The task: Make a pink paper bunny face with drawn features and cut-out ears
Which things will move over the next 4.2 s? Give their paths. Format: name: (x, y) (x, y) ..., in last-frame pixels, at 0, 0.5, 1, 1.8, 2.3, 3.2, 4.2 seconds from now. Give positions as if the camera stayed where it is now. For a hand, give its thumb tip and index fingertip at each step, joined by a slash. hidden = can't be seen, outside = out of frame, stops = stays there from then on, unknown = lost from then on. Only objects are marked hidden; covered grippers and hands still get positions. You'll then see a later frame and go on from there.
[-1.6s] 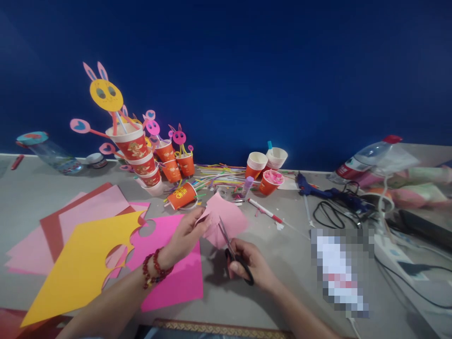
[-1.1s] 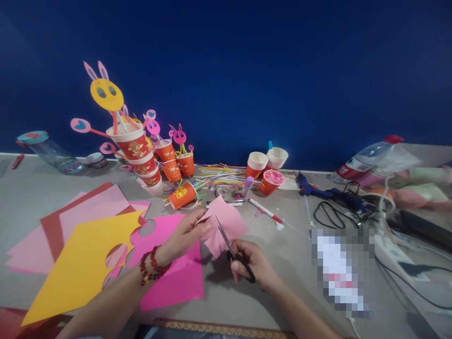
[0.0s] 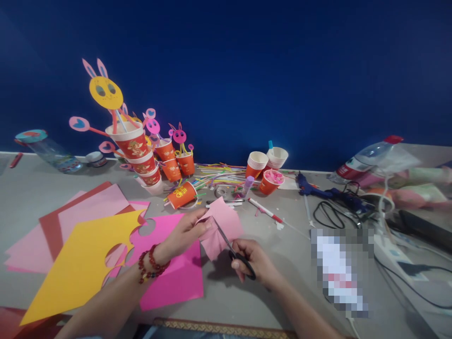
black-handled scissors: (232, 251) (232, 250) (231, 248) (276, 239) (243, 229) (226, 242) (223, 244)
light pink paper sheet with notched edge: (221, 226) (222, 228) (224, 225) (242, 218) stops
small light pink paper piece: hidden hidden hidden (220, 237) (228, 244) (208, 217) (207, 217)
left hand: (211, 220)/(211, 225) (214, 225)/(215, 228) (215, 224)/(217, 223) (226, 229)/(218, 235) (230, 244)/(222, 247) (215, 219)/(215, 223) (215, 219)/(212, 226)
right hand: (231, 263)/(241, 258) (230, 264)/(242, 258) (225, 257)/(242, 255) (271, 245)/(284, 252) (233, 241)/(240, 232) (222, 248)/(228, 250) (218, 252)/(229, 252)

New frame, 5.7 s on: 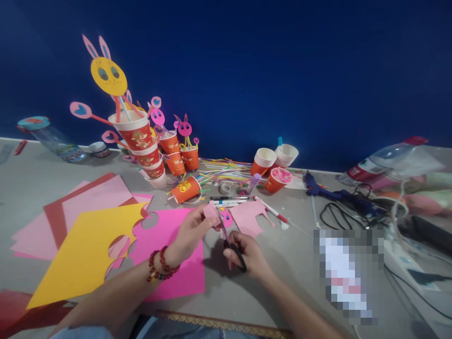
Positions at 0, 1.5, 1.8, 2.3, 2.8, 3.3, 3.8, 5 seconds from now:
left hand: (218, 218)/(219, 220) (217, 219)/(219, 220) (215, 215)/(216, 222) (215, 214)/(218, 221) (214, 214)/(216, 221) (213, 213)/(214, 225) stops

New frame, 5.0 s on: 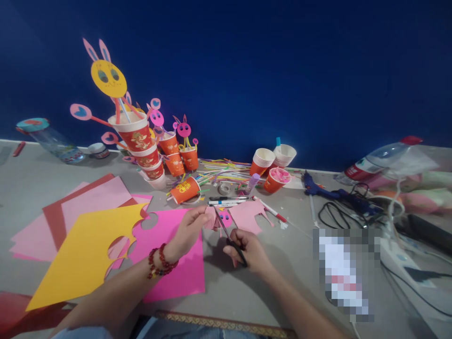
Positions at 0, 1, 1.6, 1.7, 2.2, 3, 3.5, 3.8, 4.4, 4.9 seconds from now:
black-handled scissors: (230, 239) (242, 232) (249, 228) (245, 227) (229, 242) stops
small light pink paper piece: (210, 217) (226, 235) (229, 227) (224, 222) (215, 214) stops
left hand: (213, 215)/(212, 227) (225, 233)/(224, 237) (233, 233)/(230, 236) (229, 227)/(228, 230) (219, 218)/(219, 220) stops
right hand: (219, 250)/(238, 248) (228, 243)/(238, 234) (231, 236)/(240, 229) (231, 234)/(238, 233) (224, 252)/(231, 250) (224, 250)/(235, 250) stops

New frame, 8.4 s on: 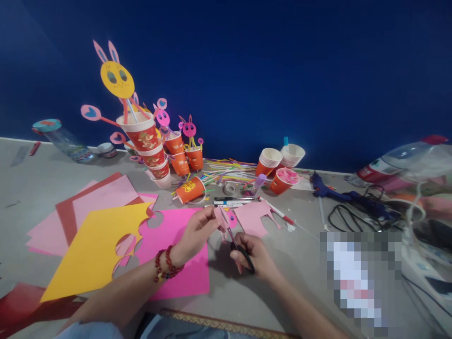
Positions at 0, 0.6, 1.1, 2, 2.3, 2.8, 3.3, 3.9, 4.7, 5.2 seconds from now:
black-handled scissors: (234, 244) (235, 244) (235, 245) (235, 244) (234, 244) (234, 244) (234, 244) (233, 243) (257, 234) (235, 242)
small light pink paper piece: (221, 218) (221, 218) (221, 220) (221, 220) (221, 220) (221, 219) (221, 219) (220, 220) (236, 235) (220, 214)
left hand: (223, 218)/(223, 227) (224, 218)/(224, 227) (223, 215)/(223, 225) (222, 214)/(223, 225) (222, 214)/(223, 225) (221, 214)/(223, 225) (221, 214)/(223, 224) (220, 215)/(222, 226) (239, 240)/(233, 248) (227, 217)/(224, 225)
right hand: (230, 253)/(241, 253) (230, 253)/(241, 253) (230, 255)/(242, 253) (229, 252)/(242, 253) (230, 252)/(242, 253) (229, 252)/(241, 254) (229, 252)/(241, 254) (226, 252)/(242, 254) (236, 243)/(245, 235) (228, 253)/(235, 250)

